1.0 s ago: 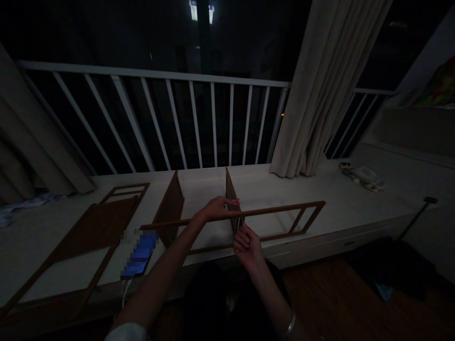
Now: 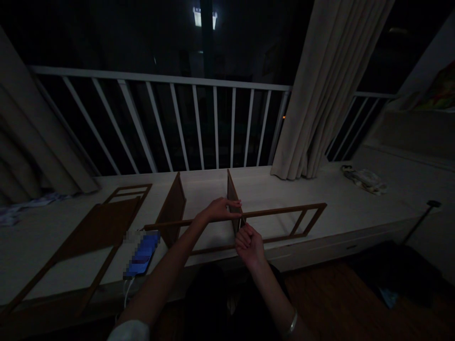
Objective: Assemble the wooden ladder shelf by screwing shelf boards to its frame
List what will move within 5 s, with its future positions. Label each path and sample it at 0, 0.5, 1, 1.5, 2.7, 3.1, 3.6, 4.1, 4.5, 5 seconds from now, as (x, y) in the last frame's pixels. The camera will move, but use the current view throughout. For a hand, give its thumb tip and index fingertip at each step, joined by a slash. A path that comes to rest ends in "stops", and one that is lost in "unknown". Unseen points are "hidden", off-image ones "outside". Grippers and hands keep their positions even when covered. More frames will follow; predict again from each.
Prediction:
right hand: (246, 225)/(251, 235) (245, 226)/(250, 237) (245, 225)/(250, 235) (246, 225)/(251, 236) (245, 225)/(244, 239) (248, 225)/(239, 235) (247, 229)/(246, 228) (245, 228)/(246, 222) stops

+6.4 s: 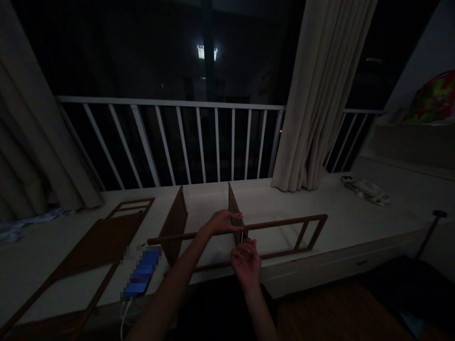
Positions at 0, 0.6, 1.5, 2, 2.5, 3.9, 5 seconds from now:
right hand: (253, 241)/(252, 243) (248, 239)/(248, 244) (244, 238)/(240, 237) (247, 237)/(244, 242) (247, 235)/(249, 247) (243, 240)/(239, 238) (244, 237)/(246, 236)

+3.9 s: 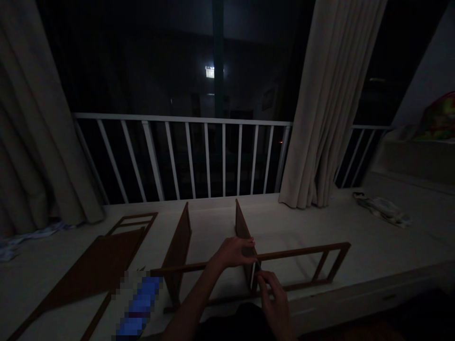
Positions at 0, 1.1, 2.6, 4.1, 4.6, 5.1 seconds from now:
left hand: (256, 263)/(257, 246) (257, 263)/(257, 246) (258, 264)/(257, 245) (256, 314)/(266, 304) unknown
right hand: (262, 282)/(257, 277) (263, 277)/(264, 274) (266, 278)/(264, 289) (265, 278)/(261, 255) stops

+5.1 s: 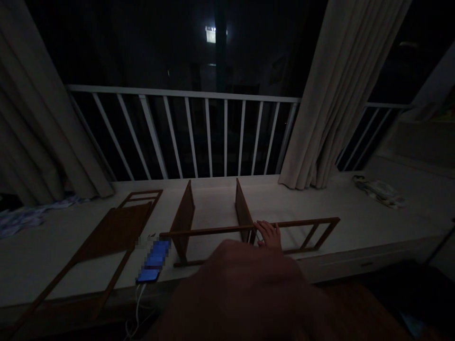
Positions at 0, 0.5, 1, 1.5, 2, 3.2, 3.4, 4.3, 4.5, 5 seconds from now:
left hand: (259, 283)/(282, 280) (252, 221)/(256, 211) (255, 227)/(255, 216) (255, 230)/(255, 217) (254, 231)/(254, 217) (255, 226)/(255, 216) stops
right hand: (259, 240)/(257, 225) (262, 243)/(262, 244) (261, 242)/(260, 241) (262, 242)/(257, 243) (258, 242)/(256, 245) (258, 242)/(251, 248) (261, 242)/(255, 251) (261, 239)/(259, 250) (262, 240)/(257, 247) (268, 238)/(261, 248)

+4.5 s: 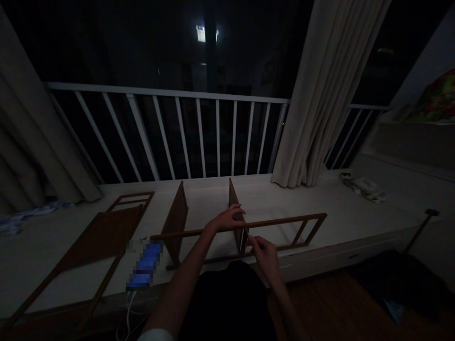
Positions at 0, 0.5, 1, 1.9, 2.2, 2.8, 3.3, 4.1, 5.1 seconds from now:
right hand: (252, 238)/(248, 245) (258, 235)/(251, 245) (258, 238)/(256, 245) (246, 240)/(245, 248) (251, 239)/(245, 243) (247, 239)/(244, 235) (251, 237)/(250, 235) (256, 242)/(258, 237) (251, 239)/(251, 240)

